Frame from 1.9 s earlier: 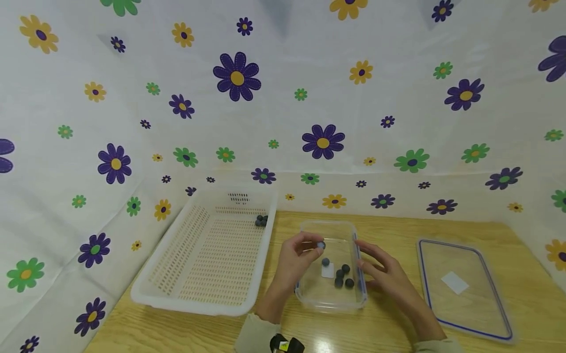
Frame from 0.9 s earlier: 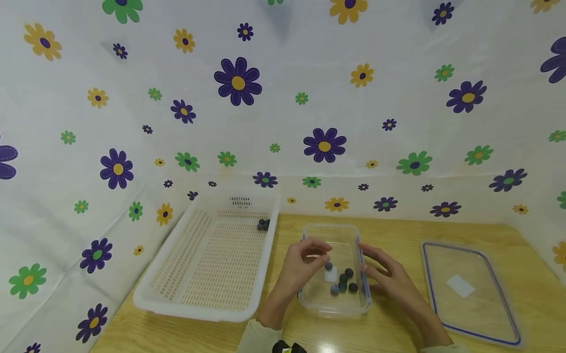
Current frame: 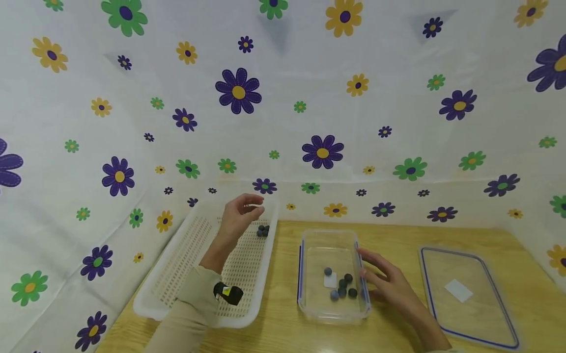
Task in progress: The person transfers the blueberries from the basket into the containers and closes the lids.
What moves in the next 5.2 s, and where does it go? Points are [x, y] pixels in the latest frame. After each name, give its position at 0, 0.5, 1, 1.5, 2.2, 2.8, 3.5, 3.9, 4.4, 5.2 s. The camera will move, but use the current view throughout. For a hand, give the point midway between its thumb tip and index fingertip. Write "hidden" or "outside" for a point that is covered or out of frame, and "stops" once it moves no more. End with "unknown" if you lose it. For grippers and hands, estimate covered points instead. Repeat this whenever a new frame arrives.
blueberry: hidden hidden hidden [261, 226] [277, 208] [315, 241] [323, 257] [331, 281] stops
left hand: [266, 203] [261, 223] [264, 231] [265, 222] [280, 209] [316, 239] [326, 253] [326, 254] [309, 248] [258, 211]

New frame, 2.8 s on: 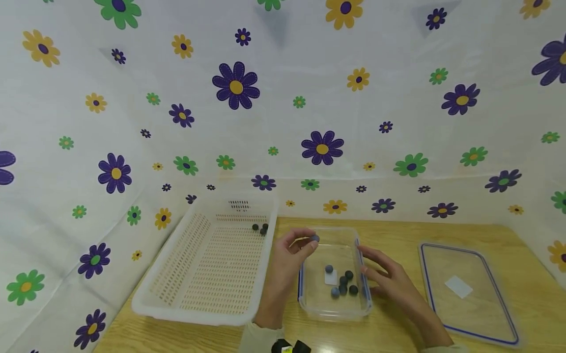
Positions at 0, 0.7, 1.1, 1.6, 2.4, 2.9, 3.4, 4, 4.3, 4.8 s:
blueberry: [315, 239] [322, 254] [330, 279] stops
blueberry: [255, 227] [255, 227] [255, 227] [255, 227] [255, 227] [255, 227] [256, 227] [254, 212] [261, 205] [284, 211]
left hand: [316, 236] [325, 251] [325, 251] [309, 246] [257, 209] [256, 222] [258, 227] [257, 211] [263, 205] [285, 210]

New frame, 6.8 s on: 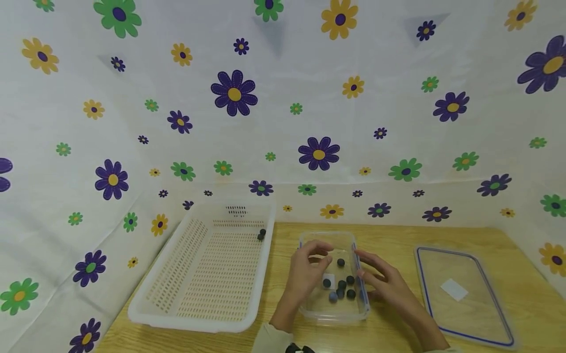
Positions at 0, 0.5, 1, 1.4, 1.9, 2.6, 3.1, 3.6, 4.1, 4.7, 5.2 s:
blueberry: [261, 236] [261, 236] [261, 236] [261, 236] [261, 237] [261, 235] [254, 219] [267, 205] [297, 225] [330, 247] [338, 257]
left hand: [333, 250] [316, 238] [267, 213] [262, 222] [262, 234] [262, 234] [256, 218] [268, 205] [297, 224] [328, 246] [336, 256]

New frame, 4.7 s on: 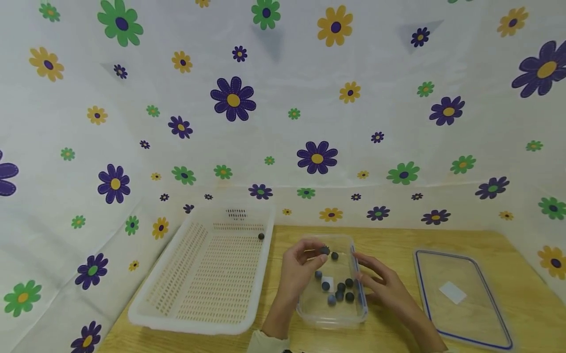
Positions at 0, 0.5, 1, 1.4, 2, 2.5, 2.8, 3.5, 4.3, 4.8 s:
blueberry: [325, 250] [334, 260] [335, 265] stops
blueberry: [261, 236] [261, 236] [261, 236] [261, 236] [261, 236] [261, 236] [261, 236] [262, 235] [257, 229] [254, 214]
left hand: [326, 249] [335, 258] [334, 259] [333, 257] [308, 228] [263, 210] [260, 217] [265, 233] [259, 227] [257, 211]

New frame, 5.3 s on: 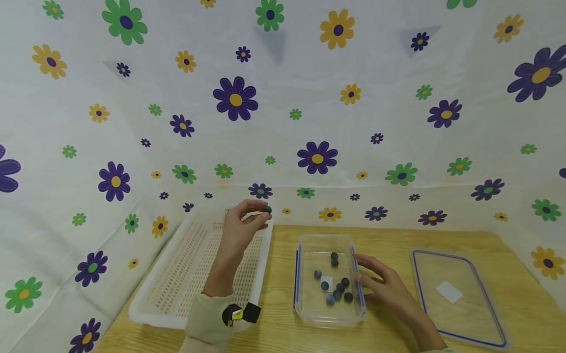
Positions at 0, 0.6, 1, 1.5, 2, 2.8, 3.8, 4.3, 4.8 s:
blueberry: [267, 210] [291, 222] [317, 235] [332, 253] [334, 280] stops
left hand: [270, 209] [293, 223] [317, 235] [334, 253] [336, 256] [339, 255] [422, 274] [424, 285] [413, 281]
right hand: [354, 259] [355, 261] [357, 262] [358, 262] [358, 262] [368, 258] [467, 255] [487, 278] unknown

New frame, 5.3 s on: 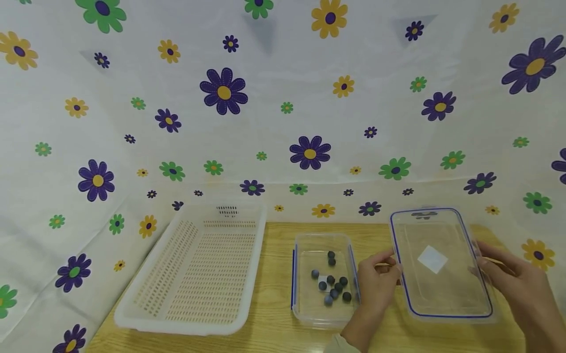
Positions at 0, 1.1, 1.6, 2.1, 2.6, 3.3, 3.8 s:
clear plastic lid with blue seal: [440, 263] [347, 250] [332, 261] [328, 270] [328, 272] [330, 265] [330, 264]
left hand: [397, 255] [308, 239] [306, 250] [305, 257] [303, 257] [305, 251] [302, 253]
right hand: [472, 246] [383, 242] [355, 252] [351, 263] [348, 262] [352, 256] [356, 256]

